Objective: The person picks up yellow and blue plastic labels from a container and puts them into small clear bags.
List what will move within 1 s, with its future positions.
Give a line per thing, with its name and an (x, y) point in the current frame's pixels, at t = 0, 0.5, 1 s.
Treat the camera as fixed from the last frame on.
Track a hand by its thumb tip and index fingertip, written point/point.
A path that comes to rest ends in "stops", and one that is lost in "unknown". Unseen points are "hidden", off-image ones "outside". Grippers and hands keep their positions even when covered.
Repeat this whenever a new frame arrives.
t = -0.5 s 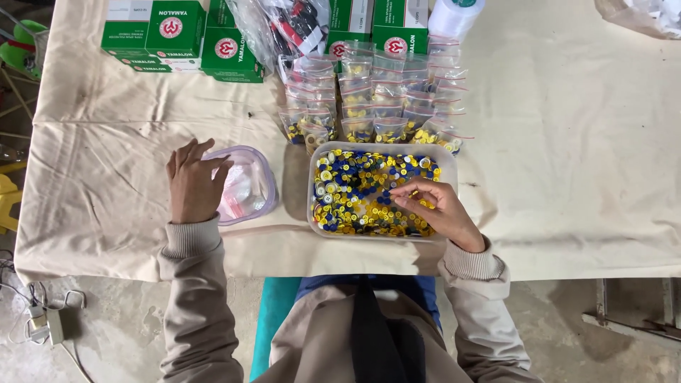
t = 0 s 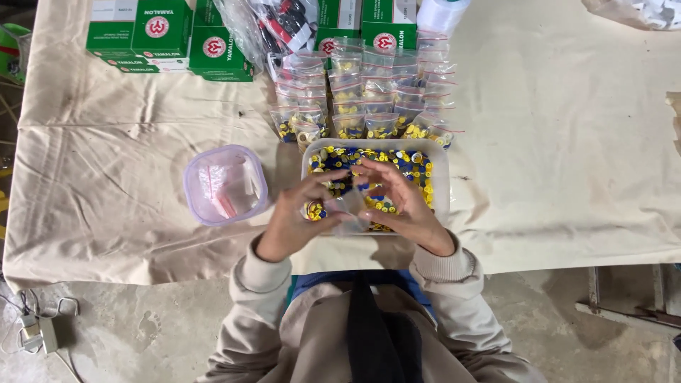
small clear zip bag: (349, 207) (367, 218) (369, 199)
handful of yellow and blue plastic labels: (315, 211) (324, 224) (327, 221)
left hand: (351, 220)/(346, 174) (357, 222)/(359, 208) (355, 215)/(355, 211)
right hand: (357, 217)/(359, 162) (368, 202)/(368, 186) (379, 185)/(385, 181)

